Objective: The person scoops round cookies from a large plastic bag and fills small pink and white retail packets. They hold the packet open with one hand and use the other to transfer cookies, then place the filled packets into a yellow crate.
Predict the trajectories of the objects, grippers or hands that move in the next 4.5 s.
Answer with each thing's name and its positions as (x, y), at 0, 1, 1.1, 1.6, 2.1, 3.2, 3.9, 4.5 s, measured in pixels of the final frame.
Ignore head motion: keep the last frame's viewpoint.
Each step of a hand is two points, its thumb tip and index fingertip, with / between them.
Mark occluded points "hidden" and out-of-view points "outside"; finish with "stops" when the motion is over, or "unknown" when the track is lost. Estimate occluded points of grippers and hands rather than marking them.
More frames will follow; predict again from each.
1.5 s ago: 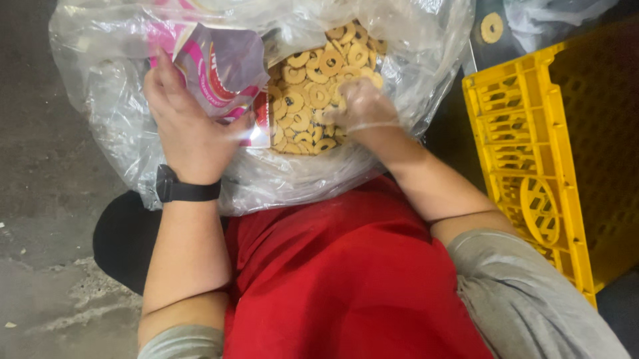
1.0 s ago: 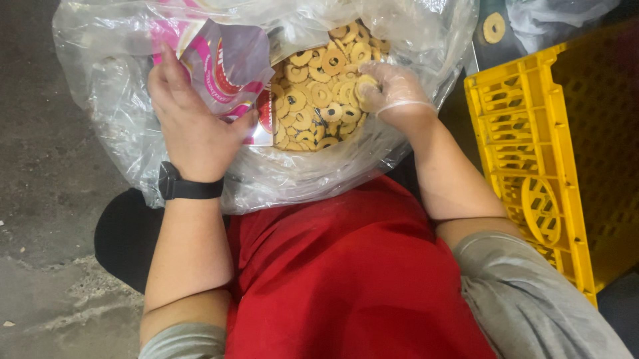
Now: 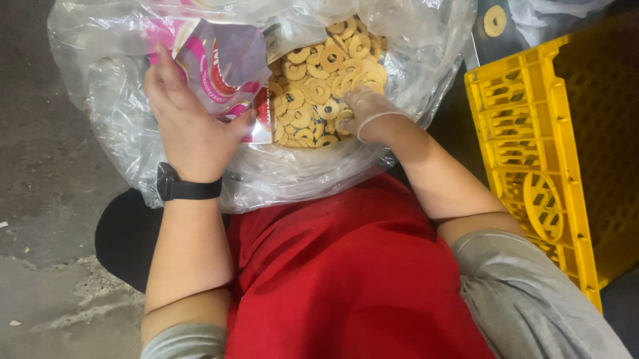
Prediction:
pink and white cookie packet: (222, 68) (228, 67) (227, 67) (225, 67) (226, 68) (225, 67) (231, 68) (250, 86)
handful of ring cookies: hidden (300, 75) (300, 75) (297, 77) (295, 79) (368, 48) (358, 65) (292, 87)
left hand: (248, 119)/(158, 57) (252, 119)/(163, 55) (251, 118)/(161, 55) (251, 119)/(159, 55) (250, 118)/(160, 56) (252, 117)/(160, 52) (253, 115)/(172, 53) (268, 122)/(210, 53)
right hand: (340, 125)/(342, 99) (300, 90)/(297, 71) (295, 93)/(289, 82) (291, 111)/(281, 83) (303, 90)/(293, 64) (368, 50)/(366, 34) (362, 70)/(361, 47) (278, 93)/(278, 74)

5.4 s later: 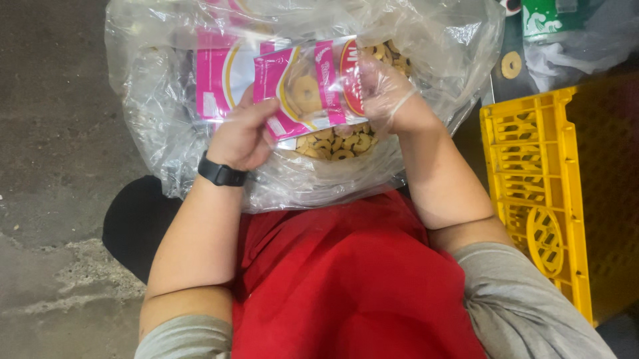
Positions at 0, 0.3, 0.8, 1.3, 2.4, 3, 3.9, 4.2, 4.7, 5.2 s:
pink and white cookie packet: (308, 88) (304, 97) (312, 110) (303, 95) (333, 84) (322, 82) (290, 83) (265, 72) (271, 76) (276, 75)
handful of ring cookies: (307, 94) (303, 100) (308, 114) (298, 100) (327, 96) (317, 87) (278, 95) (246, 89) (251, 93) (257, 94)
left hand: (272, 99)/(281, 73) (282, 103)/(279, 81) (277, 101)/(290, 83) (276, 96)/(279, 73) (279, 99)/(288, 103) (275, 98)/(283, 101) (256, 93)/(268, 61) (219, 84)/(248, 56) (223, 75)/(252, 54) (230, 79)/(259, 56)
right hand: (337, 107)/(330, 66) (329, 112)/(324, 82) (338, 96)/(327, 86) (343, 108)/(336, 101) (351, 93)/(361, 102) (355, 99)/(349, 90) (358, 105)/(342, 80) (405, 60)/(405, 55) (377, 64)/(370, 48) (397, 61)/(395, 54)

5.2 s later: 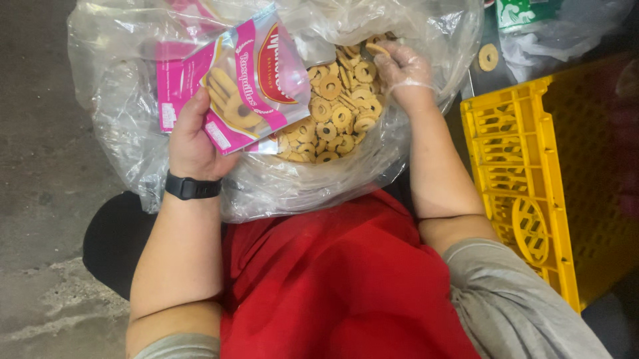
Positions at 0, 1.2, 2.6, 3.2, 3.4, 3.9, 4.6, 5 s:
handful of ring cookies: (378, 50) (382, 54) (352, 74) (347, 80) (346, 82) (357, 96) hidden hidden
right hand: (376, 59)/(373, 51) (375, 52)/(378, 44) (351, 80)/(353, 51) (354, 81)/(341, 60) (355, 88)/(338, 61) (358, 103)/(356, 78) (316, 100)/(310, 78) (293, 117)/(287, 93)

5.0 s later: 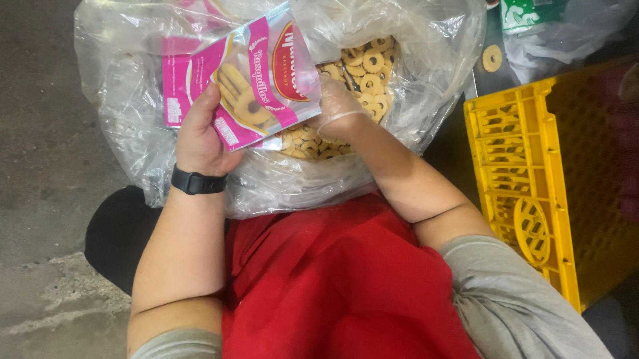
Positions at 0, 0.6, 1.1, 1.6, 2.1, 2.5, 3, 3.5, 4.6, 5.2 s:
pink and white cookie packet: (262, 79) (273, 88) (283, 99) (294, 106) (285, 103) (285, 101) (523, 85) (585, 142) hidden hidden
pink and white cookie packet: (184, 80) (184, 80) (184, 80) (184, 80) (184, 80) (184, 80) (184, 80) (274, 85) (282, 99) (291, 108)
handful of ring cookies: (243, 97) (255, 102) (275, 111) (283, 117) (273, 116) (277, 113) (505, 98) (578, 143) hidden hidden
handful of ring cookies: hidden (363, 81) (343, 97) (302, 100) (285, 97) (284, 91) (523, 85) (601, 138) hidden hidden
left hand: (211, 85)/(239, 61) (228, 91)/(242, 69) (256, 107)/(249, 72) (271, 118)/(281, 84) (256, 111)/(280, 73) (265, 112)/(273, 73) (241, 102)/(218, 78) (255, 129)/(246, 108) (242, 137)/(240, 137) (255, 121)/(250, 113)
right hand: (299, 114)/(293, 90) (379, 85)/(358, 59) (335, 117)/(330, 87) (332, 116)/(308, 96) (326, 137)/(324, 120) (310, 126)/(335, 117) (549, 113)/(574, 116) outside (591, 141)/(592, 143) (592, 137)/(591, 138)

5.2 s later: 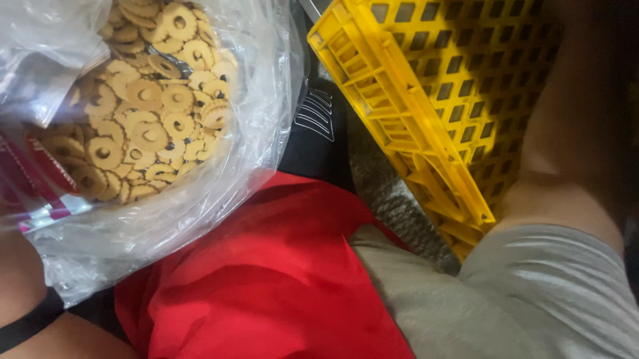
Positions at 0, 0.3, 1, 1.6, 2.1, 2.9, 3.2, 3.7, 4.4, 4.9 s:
pink and white cookie packet: (25, 179) outside outside (54, 144) (69, 139) (97, 104) (67, 128) (40, 128) outside outside
left hand: (12, 205)/(12, 190) (0, 201)/outside (13, 223)/outside outside outside outside outside outside outside outside

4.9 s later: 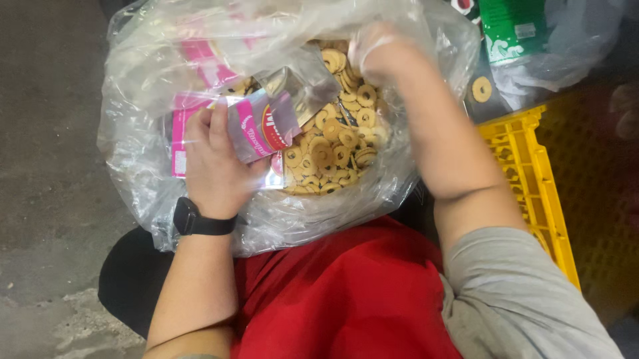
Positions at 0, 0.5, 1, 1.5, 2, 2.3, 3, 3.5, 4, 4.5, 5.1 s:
handful of ring cookies: hidden hidden hidden (355, 79) (357, 76) (359, 74) (342, 69) (329, 65) (332, 73) (337, 82) (236, 143)
left hand: (263, 152)/(220, 100) (265, 154)/(220, 99) (268, 154)/(216, 101) (271, 153)/(220, 99) (269, 155)/(217, 99) (269, 155)/(217, 100) (270, 153)/(218, 99) (266, 155)/(211, 100) (267, 156)/(213, 101) (266, 155)/(213, 98) (269, 151)/(192, 105)
right hand: (360, 57)/(358, 56) (368, 87)/(367, 68) (359, 71)/(363, 64) (350, 75)/(352, 62) (347, 78)/(347, 65) (356, 84)/(364, 71) (365, 65)/(363, 80) (326, 64)/(336, 68) (325, 81)/(330, 60) (332, 92)/(329, 64) (327, 74)/(331, 55)

